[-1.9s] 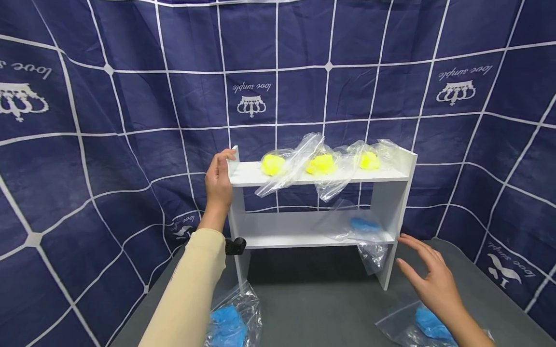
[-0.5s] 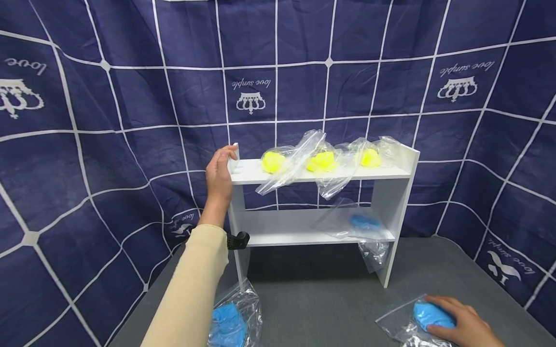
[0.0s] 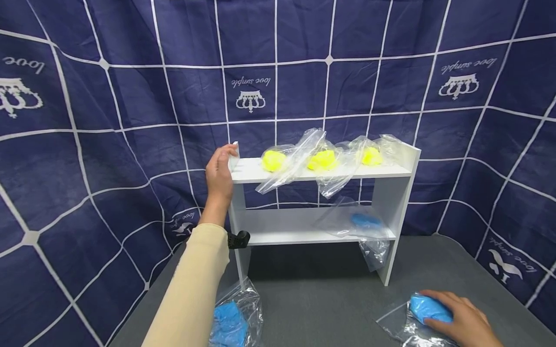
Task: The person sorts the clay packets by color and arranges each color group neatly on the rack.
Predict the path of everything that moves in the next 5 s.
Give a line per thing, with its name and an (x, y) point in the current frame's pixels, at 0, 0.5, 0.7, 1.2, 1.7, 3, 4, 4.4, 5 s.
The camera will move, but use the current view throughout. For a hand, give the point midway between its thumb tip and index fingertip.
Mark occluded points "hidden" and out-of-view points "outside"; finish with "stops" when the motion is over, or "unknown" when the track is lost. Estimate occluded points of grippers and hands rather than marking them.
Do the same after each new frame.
blue clay packet in clear bag: (428, 308) (401, 304) (388, 303) (356, 294) (348, 247) (327, 216) (326, 221) stops
right hand: (424, 312) (393, 308) (380, 307) (345, 297) (338, 248) (323, 215) (330, 214) (347, 221) (385, 259)

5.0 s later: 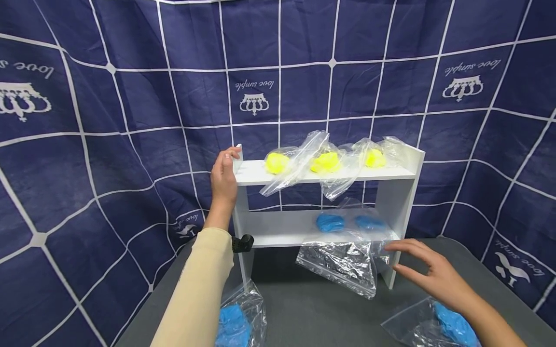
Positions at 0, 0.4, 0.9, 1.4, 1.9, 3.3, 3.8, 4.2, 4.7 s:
blue clay packet in clear bag: (454, 324) (454, 324) (454, 324) (455, 325) (455, 325) (389, 259) (363, 228) (356, 218) (351, 220)
right hand: (389, 261) (414, 291) (440, 319) (444, 329) (444, 329) (377, 269) (350, 234) (346, 218) (343, 218)

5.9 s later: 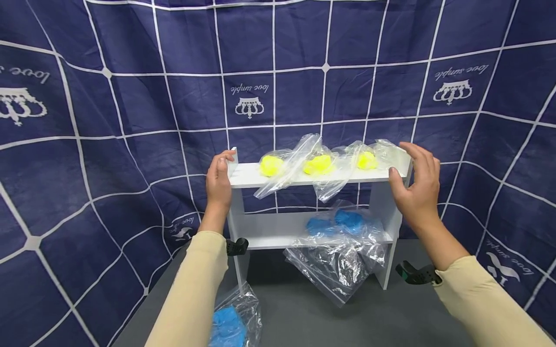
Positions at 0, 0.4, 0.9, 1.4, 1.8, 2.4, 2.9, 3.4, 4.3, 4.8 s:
blue clay packet in clear bag: (226, 317) (226, 317) (226, 317) (226, 317) (226, 317) (226, 317) (224, 315) (223, 311) (256, 245) (274, 217)
left hand: (222, 160) (222, 160) (222, 159) (218, 173) (232, 227) (236, 318) (227, 325) (226, 317) (255, 248) (272, 219)
right hand: (396, 158) (399, 146) (397, 151) stops

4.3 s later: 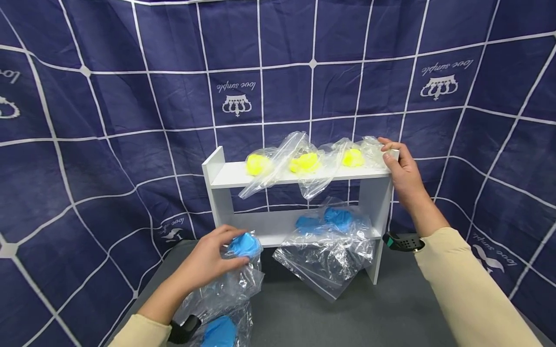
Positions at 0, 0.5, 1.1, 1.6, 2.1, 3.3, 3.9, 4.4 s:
blue clay packet in clear bag: (244, 246) (263, 217) (267, 218) (267, 220) (269, 226) stops
left hand: (244, 248) (260, 218) (266, 220) (268, 219) (261, 209) (218, 298) (216, 339) (216, 338)

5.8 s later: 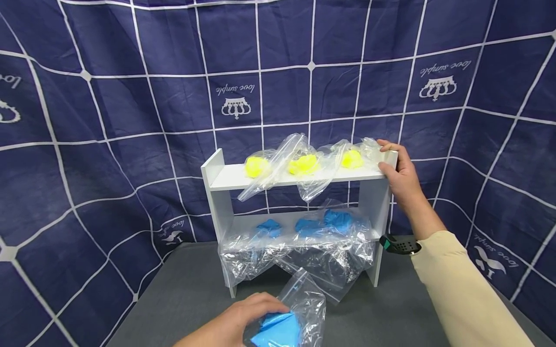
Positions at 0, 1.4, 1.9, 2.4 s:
blue clay packet in clear bag: (277, 331) (273, 218) (272, 223) (273, 223)
left hand: (279, 339) (271, 219) (269, 220) (259, 215)

